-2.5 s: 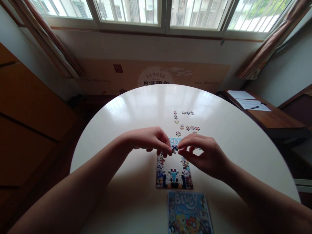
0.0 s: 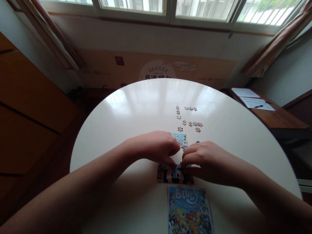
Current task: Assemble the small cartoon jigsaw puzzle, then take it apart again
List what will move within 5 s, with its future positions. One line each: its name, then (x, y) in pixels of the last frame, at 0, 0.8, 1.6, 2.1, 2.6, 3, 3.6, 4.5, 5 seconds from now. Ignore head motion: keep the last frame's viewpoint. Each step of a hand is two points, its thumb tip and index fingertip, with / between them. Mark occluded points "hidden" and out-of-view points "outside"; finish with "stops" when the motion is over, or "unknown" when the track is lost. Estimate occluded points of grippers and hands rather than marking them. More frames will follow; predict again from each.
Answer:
dark blue jigsaw piece: (191, 109) (191, 109) (191, 109) (191, 109) (191, 109) (191, 109) (191, 109) (190, 107) (190, 102)
left hand: (173, 167)/(166, 158) (177, 161)/(166, 154) (176, 163)/(168, 156) (176, 162)/(167, 157) (171, 122)/(157, 126) (163, 111)/(152, 119) stops
right hand: (188, 169)/(189, 172) (206, 162)/(191, 168) (217, 114)/(210, 114) (213, 113)/(207, 109) (212, 113)/(207, 108) (211, 112)/(207, 109) (193, 106)/(190, 103) (189, 109)/(189, 108) (189, 104)/(191, 104)

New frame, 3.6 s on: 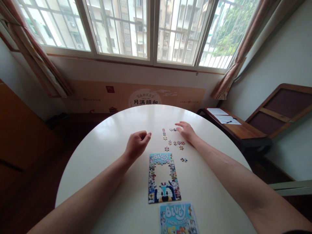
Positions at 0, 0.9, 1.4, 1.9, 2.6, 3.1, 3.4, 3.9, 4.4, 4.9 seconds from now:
dark blue jigsaw piece: (175, 129) (175, 130) (173, 128) (159, 173) (161, 171) (161, 172) (161, 171) (161, 181) (157, 187) (158, 188)
left hand: (150, 134)/(141, 143) (150, 134)/(142, 143) (152, 135)/(143, 143) (157, 156)/(145, 158) (161, 172)/(159, 175) (161, 173)/(159, 176) (160, 172)/(159, 176) (155, 174)/(151, 174) (153, 183)/(149, 179) (153, 184)/(150, 180)
right hand: (177, 128)/(175, 125) (175, 131)/(175, 130) (173, 128)/(175, 128) (160, 170)/(160, 168) (164, 171)/(163, 167) (166, 166)/(165, 165) (166, 172)/(165, 172) (166, 182)/(165, 187) (166, 185)/(164, 192) (166, 186)/(166, 193)

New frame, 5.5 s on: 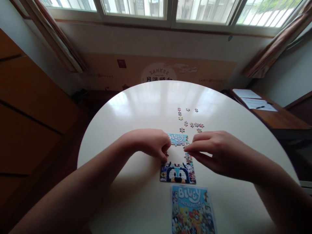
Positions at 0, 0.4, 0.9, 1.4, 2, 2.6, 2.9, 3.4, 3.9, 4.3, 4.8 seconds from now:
blue and black jigsaw piece: hidden hidden hidden hidden hidden (201, 143) (200, 143) (201, 150) (182, 158) (182, 160) (186, 157)
left hand: (164, 162)/(160, 156) (172, 163)/(163, 154) (174, 163)/(164, 156) (171, 163)/(163, 155) (165, 163)/(156, 152) (170, 135)/(155, 132) (171, 137)/(156, 134) (171, 140)/(158, 137) (172, 150)/(159, 145) (174, 157)/(164, 151) (177, 155)/(165, 151)
right hand: (192, 154)/(187, 156) (194, 151)/(209, 157) (181, 162)/(193, 163) (183, 163)/(194, 165) (193, 156)/(204, 159) (211, 144)/(203, 143) (208, 144)/(204, 146) (207, 153)/(207, 153) (189, 160)/(185, 160) (190, 161)/(185, 163) (189, 158)/(189, 159)

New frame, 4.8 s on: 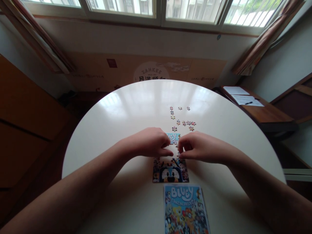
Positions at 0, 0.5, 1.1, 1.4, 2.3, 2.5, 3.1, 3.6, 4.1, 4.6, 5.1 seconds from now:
blue and black jigsaw piece: (178, 156) (177, 160) stops
multicoloured jigsaw piece: (188, 109) (188, 109) (188, 109) (188, 109) (188, 109) (188, 109) (188, 109) (195, 112) (202, 118) (192, 126) (160, 157)
left hand: (170, 155)/(158, 152) (171, 156)/(159, 153) (170, 157)/(161, 155) (170, 160)/(161, 158) (170, 156)/(158, 151) (166, 133)/(152, 135) (161, 119)/(148, 124) (161, 120)/(148, 125) (160, 118)/(146, 123) (156, 134)/(143, 132) (155, 156)/(147, 150)
right hand: (182, 158)/(182, 158) (180, 158)/(187, 159) (180, 159)/(188, 159) (179, 159)/(189, 159) (176, 152)/(189, 154) (193, 113)/(194, 117) (192, 110)/(189, 106) (198, 107)/(194, 115) (202, 119)/(204, 120) (195, 128)/(191, 128) (165, 159)/(160, 158)

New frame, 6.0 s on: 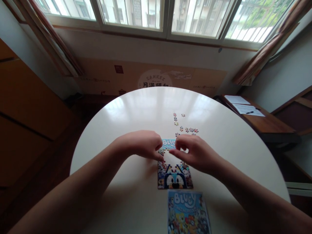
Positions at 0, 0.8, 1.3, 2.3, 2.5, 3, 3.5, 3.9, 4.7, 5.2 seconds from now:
orange patterned jigsaw piece: (194, 135) (194, 135) (194, 135) (195, 135) (194, 135) (194, 137) (193, 139) (193, 138) (199, 127) (192, 123)
left hand: (163, 161)/(151, 156) (165, 164)/(154, 158) (165, 165)/(154, 158) (164, 123)/(152, 129) (164, 124)/(153, 129) (166, 126)/(153, 131) (166, 127)/(153, 131) (166, 128)/(157, 133) (162, 126)/(159, 129) (162, 126)/(160, 129)
right hand: (172, 153)/(181, 154) (183, 163)/(196, 166) (192, 137)/(201, 144) (195, 134)/(196, 135) (195, 136)/(196, 136) (196, 138)/(195, 138) (199, 136)/(192, 133) (194, 140)/(193, 140) (203, 128)/(197, 127) (196, 126)/(190, 123)

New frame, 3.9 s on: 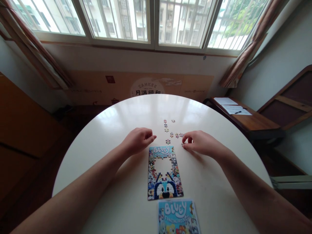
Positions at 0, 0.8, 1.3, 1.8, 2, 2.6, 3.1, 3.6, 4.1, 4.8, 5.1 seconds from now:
orange patterned jigsaw piece: (183, 144) (189, 132) (182, 129) stops
yellowish patterned jigsaw piece: (168, 142) (168, 142) (168, 142) (168, 142) (168, 142) (168, 142) (168, 142) (168, 142) (163, 143) (157, 141) (157, 144)
left hand: (156, 137)/(148, 143) (152, 135)/(150, 138) (152, 134)/(151, 138) (152, 135)/(150, 138) (152, 135)/(150, 139) (152, 135)/(150, 139) (160, 142)/(164, 141) (163, 146)/(166, 145) (161, 142)/(164, 141) (155, 142)/(158, 142) (157, 144)/(159, 146)
right hand: (185, 146)/(184, 146) (193, 133)/(188, 132) (187, 131)/(181, 129) (193, 128)/(185, 126) (192, 128)/(185, 127) (191, 126)/(186, 124) (190, 125)/(187, 130) (172, 142)/(166, 142) (173, 142)/(166, 142) (180, 132)/(178, 134) (182, 148)/(179, 150)

